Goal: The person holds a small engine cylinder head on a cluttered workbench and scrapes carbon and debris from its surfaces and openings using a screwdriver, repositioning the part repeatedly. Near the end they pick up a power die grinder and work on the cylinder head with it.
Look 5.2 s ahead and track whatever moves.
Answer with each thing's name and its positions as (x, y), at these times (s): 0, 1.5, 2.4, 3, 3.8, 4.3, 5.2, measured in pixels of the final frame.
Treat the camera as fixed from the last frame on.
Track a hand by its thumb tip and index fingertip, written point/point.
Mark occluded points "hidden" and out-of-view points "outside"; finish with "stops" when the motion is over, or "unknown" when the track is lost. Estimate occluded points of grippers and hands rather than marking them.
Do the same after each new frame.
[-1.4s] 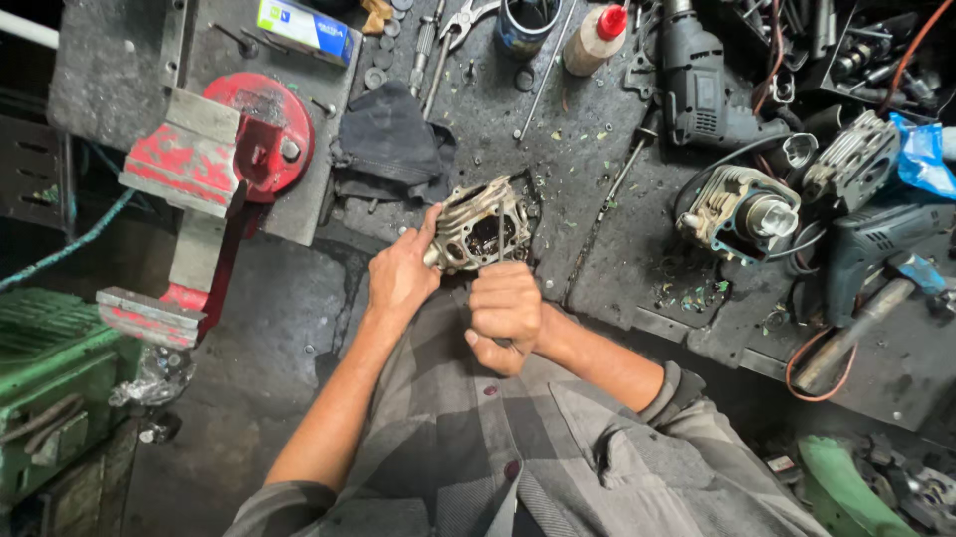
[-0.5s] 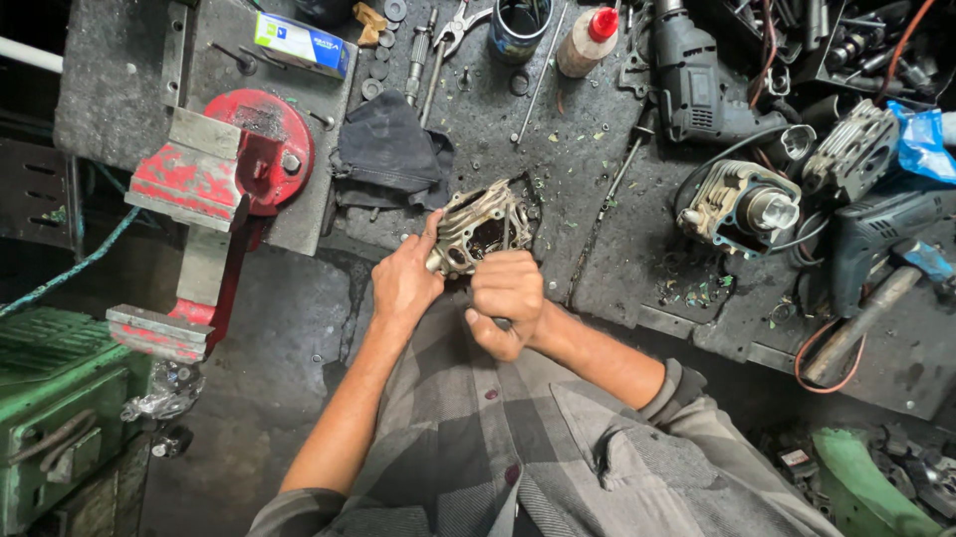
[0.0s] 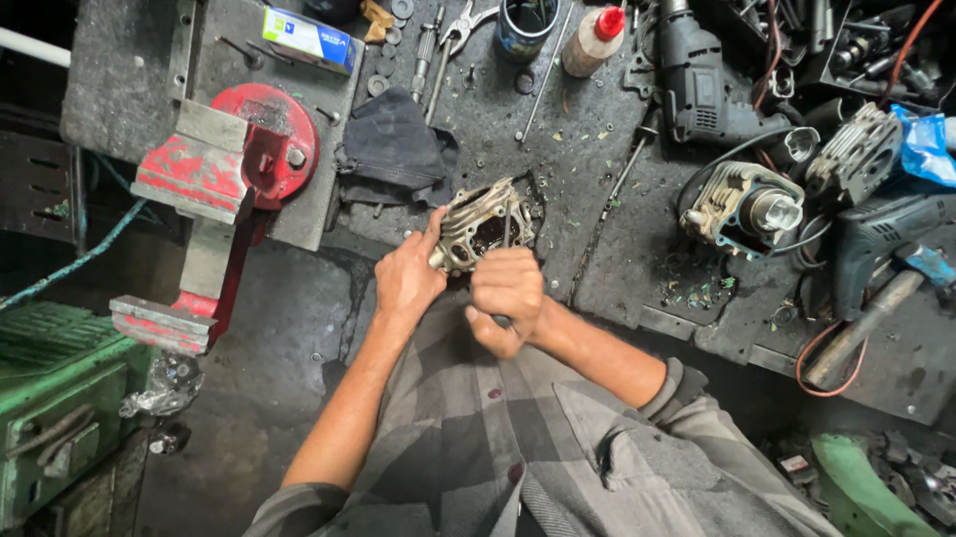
small engine cylinder head with intake pipe: (484, 225) (487, 225) (478, 228) (483, 227) (478, 223) (481, 227) (533, 235)
green-handled screwdriver: (506, 245) (547, 197) (557, 193) (557, 184) (555, 185) (585, 194) (736, 350)
left hand: (436, 266)/(440, 205) (438, 268)/(444, 205) (431, 266)/(437, 206) (431, 266)/(440, 203) (431, 264)/(439, 201) (433, 268)/(440, 205) (550, 267)/(508, 199)
right hand: (471, 308)/(498, 303) (527, 200)/(525, 187) (521, 204)/(518, 189) (524, 195)/(521, 179) (516, 198)/(519, 184) (556, 182)/(557, 181) (760, 334)/(762, 310)

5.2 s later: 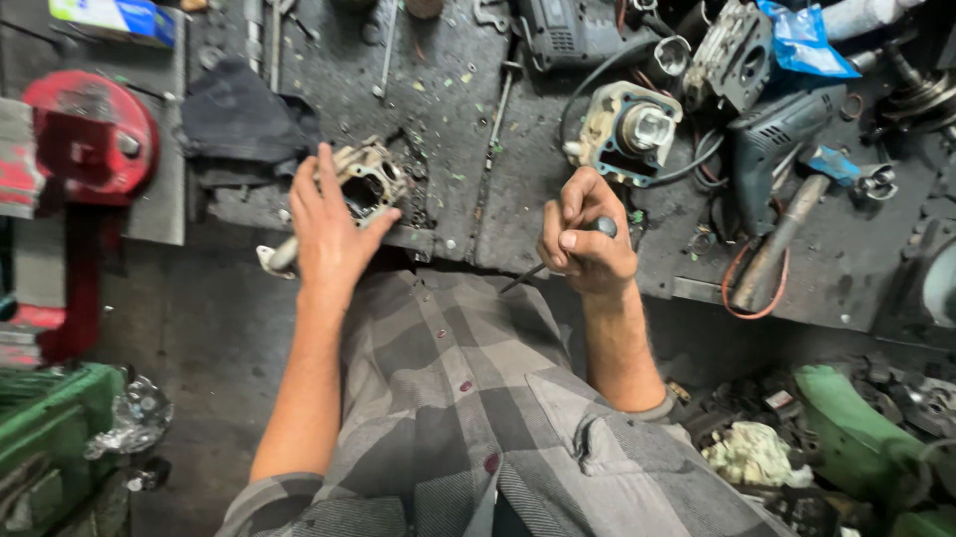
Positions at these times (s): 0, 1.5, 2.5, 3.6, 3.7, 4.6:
small engine cylinder head with intake pipe: (363, 182) (351, 186) (383, 217) (367, 188) stops
green-handled screwdriver: (553, 261) (516, 205) (533, 178) (415, 220) (414, 222) (405, 215)
left hand: (397, 215)/(318, 144) (365, 227)/(314, 154) (385, 252)/(327, 177) (384, 232)/(312, 152) (386, 230)/(313, 151) (381, 231)/(305, 155)
right hand: (570, 238)/(574, 213) (574, 195)/(561, 175) (674, 192)/(649, 186) (458, 317)/(489, 294) (456, 324)/(494, 295) (450, 314)/(478, 288)

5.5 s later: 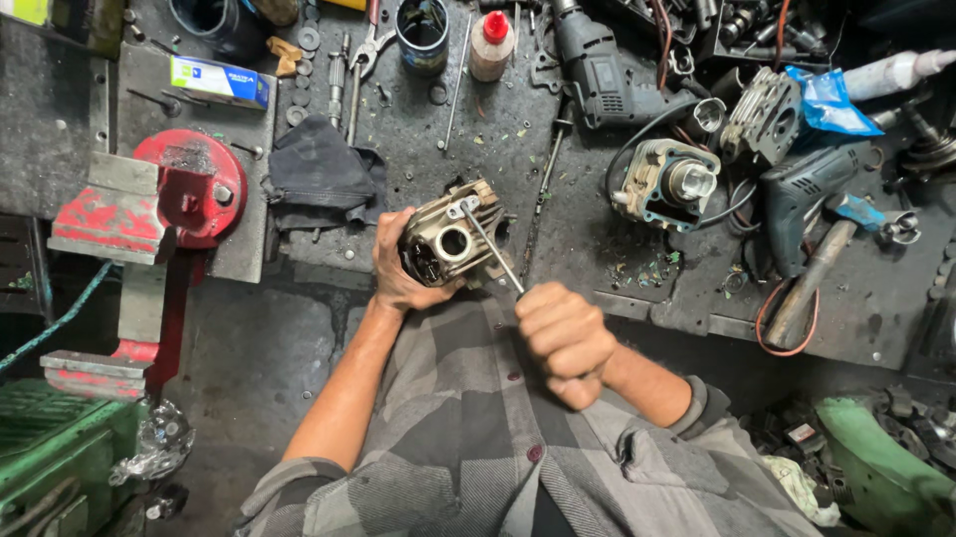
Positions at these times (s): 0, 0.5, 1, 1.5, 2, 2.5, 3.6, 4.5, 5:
small engine cylinder head with intake pipe: (451, 237) (444, 232) (459, 242) (499, 265) (490, 239) (486, 224) (462, 220) stops
green-handled screwdriver: (520, 291) (487, 298) (492, 297) (675, 162) (753, 183) (663, 208) (569, 209) (593, 178) (576, 173)
left hand: (466, 278)/(409, 211) (460, 274)/(399, 207) (471, 283)/(419, 215) (477, 303)/(475, 230) (489, 276)/(463, 197) (480, 259)/(486, 182) (452, 261)/(425, 186) (462, 263)/(432, 181) (463, 264)/(433, 182)
right hand: (554, 376)/(578, 354) (498, 393)/(524, 370) (496, 402)/(520, 372) (800, 349)/(761, 271) (872, 258)/(831, 257) (758, 239)/(724, 249) (624, 183)/(618, 209) (611, 177)/(619, 202) (569, 178)/(578, 187)

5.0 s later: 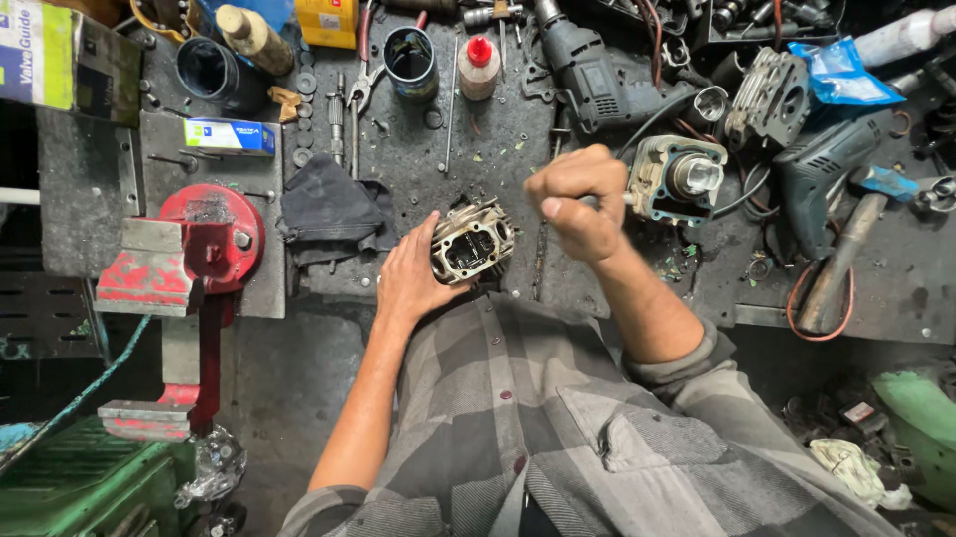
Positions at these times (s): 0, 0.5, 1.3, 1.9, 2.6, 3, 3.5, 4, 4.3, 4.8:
small engine cylinder head with intake pipe: (472, 243) (471, 243) (465, 243) (468, 241) (468, 238) (470, 230) stops
green-handled screwdriver: (560, 201) (510, 206) (530, 195) (526, 201) (506, 177) (545, 166) (528, 144) (569, 130) (561, 133) (520, 161)
left hand: (471, 285)/(433, 211) (466, 282)/(432, 210) (462, 283)/(429, 212) (463, 280)/(432, 210) (466, 278)/(434, 207) (467, 275)/(435, 201) (469, 265)/(437, 190) (469, 265)/(438, 192) (468, 270)/(437, 196) (463, 272)/(432, 199)
right hand: (552, 209)/(565, 212) (521, 217)/(546, 222) (529, 193)/(553, 206) (535, 202)/(552, 216) (525, 146)/(524, 156) (598, 125)/(586, 152) (574, 118)/(574, 150) (619, 107)/(610, 138) (607, 106)/(594, 140) (568, 115)/(568, 146)

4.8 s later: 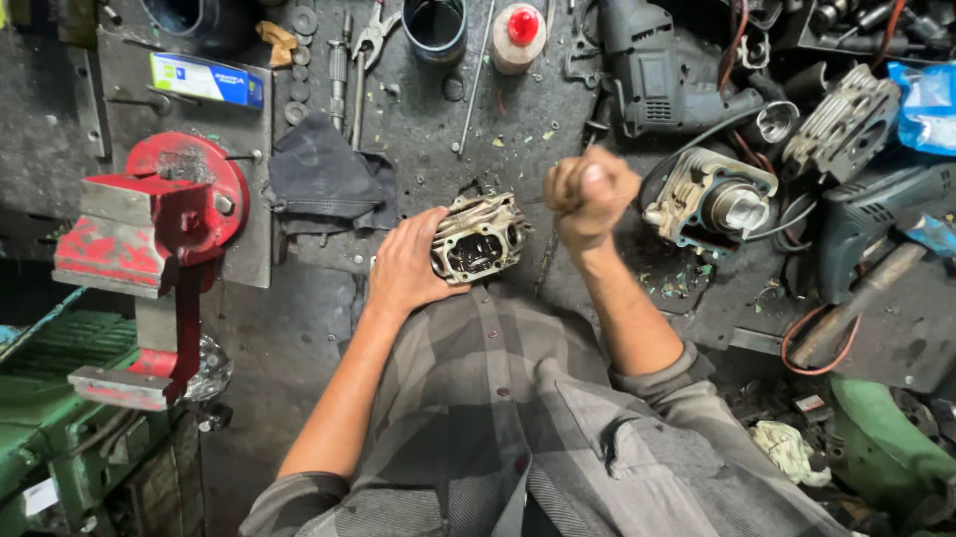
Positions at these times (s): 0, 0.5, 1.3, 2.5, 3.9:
green-handled screwdriver: (550, 201) (583, 210) (565, 229) (565, 235) (552, 221)
right hand: (618, 164)/(608, 190) (645, 186)/(623, 211) (634, 184)/(619, 207) (615, 218)/(603, 236) (595, 193)/(583, 217)

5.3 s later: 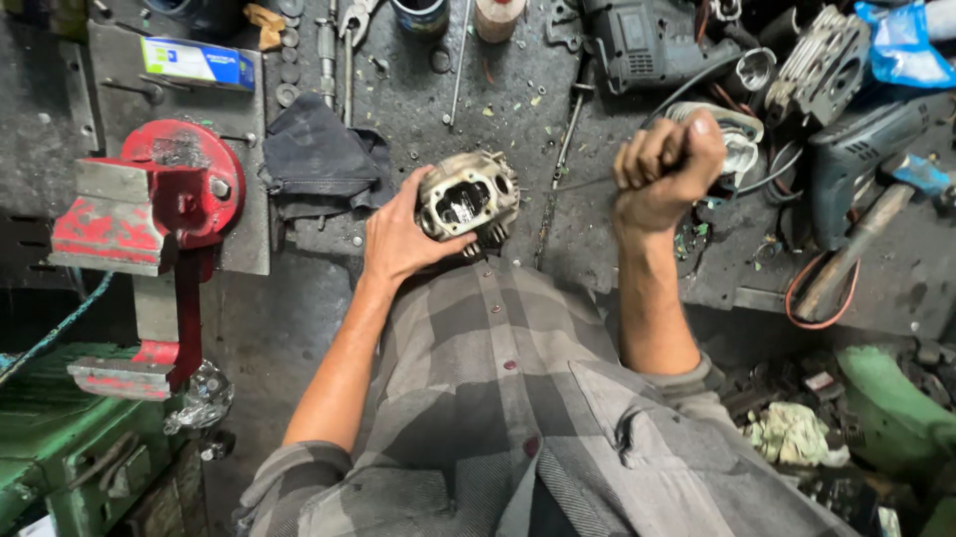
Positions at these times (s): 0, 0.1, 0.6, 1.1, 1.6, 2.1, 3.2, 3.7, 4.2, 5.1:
small engine cylinder head with intake pipe: (468, 201) (460, 191) (452, 203) (454, 206) (453, 196) (446, 202) (436, 255) (441, 241) (444, 244) (457, 235)
green-handled screwdriver: (615, 179) (634, 191) (624, 213) (513, 201) (453, 170) (478, 185) (431, 254) (481, 185) (510, 202) (505, 248)
left hand: (465, 241)/(422, 171) (451, 215)/(426, 173) (403, 204)/(470, 229) (443, 229)/(467, 238) (447, 229)/(410, 234) (439, 225)/(400, 226) (423, 274)/(421, 272) (424, 260)/(406, 279) (422, 266)/(389, 272) (432, 256)/(416, 267)
right hand: (706, 123)/(675, 154) (729, 140)/(693, 168) (721, 167)/(686, 193) (547, 173)/(543, 196) (430, 182)/(451, 179) (507, 160)/(514, 181) (435, 201)/(447, 222) (548, 98)/(518, 127) (575, 132)/(546, 161) (563, 242)/(562, 251)

